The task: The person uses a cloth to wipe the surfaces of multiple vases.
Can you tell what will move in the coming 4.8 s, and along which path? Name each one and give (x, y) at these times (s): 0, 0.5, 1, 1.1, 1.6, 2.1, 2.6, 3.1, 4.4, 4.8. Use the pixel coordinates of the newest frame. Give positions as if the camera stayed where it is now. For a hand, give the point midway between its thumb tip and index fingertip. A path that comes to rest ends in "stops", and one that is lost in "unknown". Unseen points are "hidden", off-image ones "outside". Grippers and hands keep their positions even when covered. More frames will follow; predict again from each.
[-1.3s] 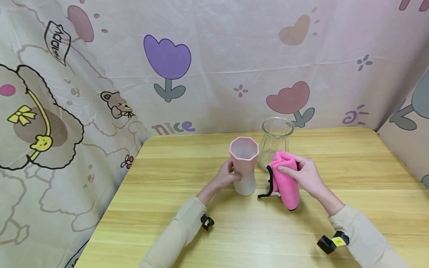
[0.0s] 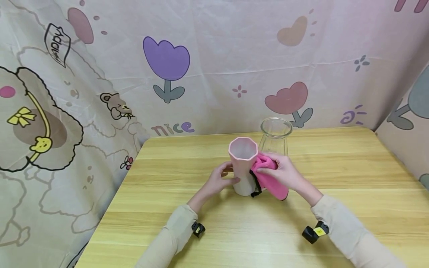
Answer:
pink cloth with black trim: (269, 179) (270, 189) (272, 191) (272, 189) (271, 173) (272, 168) (271, 181) (272, 193) (272, 169) (282, 173)
right hand: (253, 163) (251, 179) (250, 179) (251, 176) (258, 155) (261, 149) (252, 167) (250, 185) (262, 150) (271, 153)

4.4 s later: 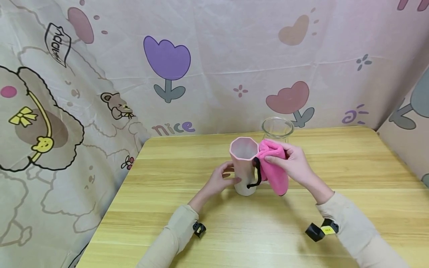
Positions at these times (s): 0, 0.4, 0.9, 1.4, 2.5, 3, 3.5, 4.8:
pink cloth with black trim: (273, 169) (283, 173) (286, 177) (286, 178) (268, 162) (268, 181) (272, 192) (267, 163)
right hand: (263, 150) (272, 153) (276, 157) (274, 159) (256, 146) (248, 166) (248, 183) (255, 148)

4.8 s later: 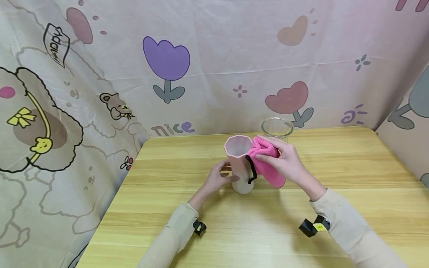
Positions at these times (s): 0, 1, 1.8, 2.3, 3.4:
pink cloth with black trim: (266, 164) (271, 193) (267, 179) (268, 170) (335, 192)
right hand: (255, 148) (247, 183) (250, 161) (259, 150) (319, 165)

